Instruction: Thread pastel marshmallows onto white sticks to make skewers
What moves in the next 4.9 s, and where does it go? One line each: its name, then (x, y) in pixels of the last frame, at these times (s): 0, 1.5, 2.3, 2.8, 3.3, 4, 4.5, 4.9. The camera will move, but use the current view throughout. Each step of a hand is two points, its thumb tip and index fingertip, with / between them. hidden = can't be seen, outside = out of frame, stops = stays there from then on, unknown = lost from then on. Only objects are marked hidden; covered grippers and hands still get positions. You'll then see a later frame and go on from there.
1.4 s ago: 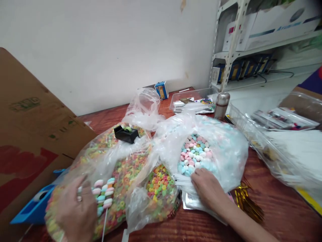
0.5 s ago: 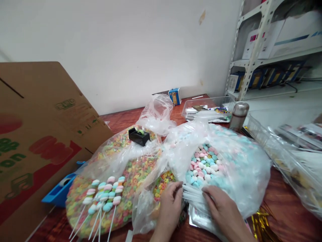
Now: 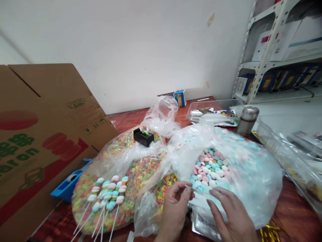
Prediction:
white skewer stick: (197, 192) (213, 172) (208, 176) (210, 179) (198, 190) (193, 199) (193, 198) (196, 197)
white marshmallow: hidden (204, 168) (198, 168) (201, 172) (197, 187) (188, 194) (188, 193) (192, 192)
left hand: (188, 188)/(190, 187) (204, 168)/(205, 166) (200, 169)/(198, 165) (203, 175)/(202, 168) (192, 195)/(195, 183) (170, 189)/(173, 187) (171, 183)/(172, 178) (184, 185)/(182, 181)
right hand: (212, 207)/(210, 197) (207, 172)/(206, 173) (228, 199)/(213, 179) (229, 203)/(214, 183) (211, 200)/(203, 196) (202, 207)/(197, 207) (201, 206)/(197, 208) (206, 207)/(201, 211)

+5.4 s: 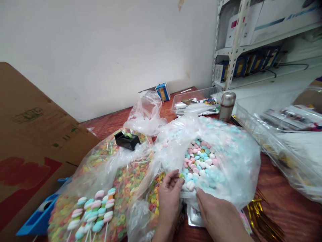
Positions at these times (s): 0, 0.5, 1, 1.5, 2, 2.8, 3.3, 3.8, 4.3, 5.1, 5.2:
white skewer stick: (195, 189) (194, 192) (194, 194) (199, 194) (198, 194) (196, 196) (197, 196) (203, 189) (204, 153) (208, 152) (212, 156)
white marshmallow: (190, 186) (189, 188) (189, 190) (194, 190) (193, 190) (191, 192) (193, 191) (198, 184) (202, 150) (203, 148) (208, 151)
green candy ring: (181, 176) (180, 178) (181, 179) (184, 183) (184, 180) (185, 184) (189, 187) (195, 165) (199, 147) (202, 145) (206, 147)
left hand: (182, 179)/(179, 173) (180, 180)/(177, 177) (178, 181)/(176, 179) (184, 184)/(182, 183) (186, 185)/(183, 180) (185, 189)/(185, 184) (188, 192)/(188, 188) (194, 186)/(196, 180) (189, 157)/(194, 153) (193, 151)/(193, 149) (198, 153)/(197, 150)
right hand: (204, 200)/(198, 200) (200, 196)/(196, 203) (197, 197)/(197, 209) (207, 202)/(202, 202) (204, 203)/(199, 201) (202, 205)/(196, 204) (201, 201)/(197, 203) (208, 194)/(206, 202) (203, 154)/(203, 160) (199, 152)/(199, 154) (202, 155)/(201, 157)

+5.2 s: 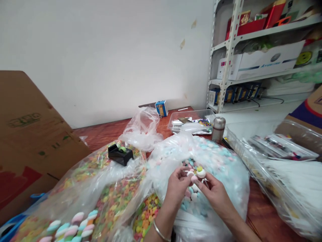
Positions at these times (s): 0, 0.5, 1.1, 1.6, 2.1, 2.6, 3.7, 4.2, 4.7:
white skewer stick: (205, 179) (203, 183) (207, 208) (202, 211) (191, 210) (183, 224) (188, 229) (183, 225) (194, 226)
white marshmallow: (201, 173) (198, 180) (203, 202) (199, 205) (188, 205) (179, 219) (184, 225) (178, 219) (190, 220)
green candy ring: (199, 169) (196, 174) (199, 197) (197, 199) (184, 202) (174, 215) (179, 221) (174, 213) (181, 186)
pink and white marshmallow: (193, 177) (190, 182) (185, 180) (191, 186) (178, 199) (170, 210) (173, 215) (171, 208) (186, 212)
left hand: (192, 174)/(191, 171) (195, 185)/(193, 179) (189, 184)/(187, 177) (190, 193)/(193, 183) (173, 212)/(177, 195) (157, 203)/(158, 203) (163, 208)/(162, 209) (167, 196)/(170, 196) (181, 199)/(191, 213)
right hand: (195, 178)/(195, 179) (201, 188)/(199, 193) (208, 211)/(207, 220) (202, 212)/(201, 225) (191, 212)/(195, 228) (183, 227)/outside (192, 237)/outside (191, 235)/(179, 220) (193, 227)/(186, 227)

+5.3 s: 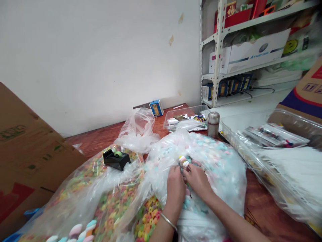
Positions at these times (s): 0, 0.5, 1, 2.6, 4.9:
white skewer stick: (189, 169) (197, 174) (199, 184) (203, 225) hidden
white marshmallow: (186, 165) (194, 170) (196, 180) (197, 215) hidden
green candy ring: (184, 162) (192, 166) (193, 175) (194, 209) hidden
pink and white marshmallow: (183, 160) (190, 163) (191, 172) (190, 203) hidden
yellow candy ring: (181, 157) (188, 160) (188, 167) (186, 197) hidden
pink and blue marshmallow: hidden hidden (192, 192) (182, 190) hidden
left hand: (180, 173)/(185, 172) (185, 189)/(188, 186) (189, 191)/(190, 190) (185, 193)/(183, 185) (58, 241)/outside
right hand: (183, 169)/(185, 168) (191, 176)/(192, 180) (195, 190)/(195, 192) (200, 222)/(200, 239) (199, 225)/(196, 227)

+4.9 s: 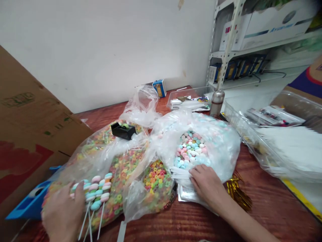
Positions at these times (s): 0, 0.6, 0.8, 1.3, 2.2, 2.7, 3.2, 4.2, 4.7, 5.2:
white skewer stick: hidden (188, 174) (188, 170) (195, 158) (187, 155) (191, 155) (187, 156) (189, 162) (181, 170) (179, 177)
pale pink marshmallow: hidden hidden hidden hidden (176, 151) (182, 159) (178, 155) (183, 159) (177, 169) (175, 174)
left hand: (83, 182)/(82, 186) (186, 173)/(187, 170) (186, 170)/(187, 168) (172, 156)/(173, 153) (175, 150)/(176, 151) (181, 153)/(182, 151) (182, 155)/(180, 152) (185, 161)/(185, 155) (161, 172)/(165, 167) (160, 176)/(164, 174)
right hand: (194, 177)/(192, 179) (196, 179)/(190, 171) (196, 180)/(190, 172) (200, 165)/(195, 161) (189, 157)/(188, 160) (186, 158)/(186, 162) (194, 160)/(188, 152) (200, 176)/(191, 166) (191, 177)/(186, 179) (188, 182)/(184, 185)

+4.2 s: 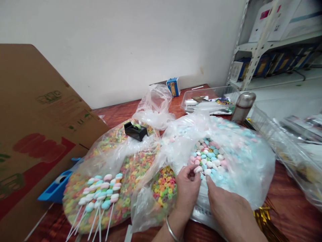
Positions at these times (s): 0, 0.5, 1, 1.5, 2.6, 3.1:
white skewer stick: (204, 175) (194, 181) (191, 189) (193, 191) hidden (208, 164)
pale pink marshmallow: (198, 170) (189, 179) (187, 185) (189, 187) hidden (204, 160)
red candy ring: hidden hidden hidden (183, 181) hidden (201, 156)
left hand: (200, 173)/(200, 166) (172, 181)/(176, 176) (171, 185)/(174, 183) (186, 183)/(183, 179) (198, 167)/(202, 162) (202, 162)/(200, 159)
right hand: (218, 195)/(206, 179) (206, 193)/(200, 193) (202, 197)/(197, 200) (202, 200)/(196, 201) (205, 162)/(204, 167) (205, 167)/(205, 168)

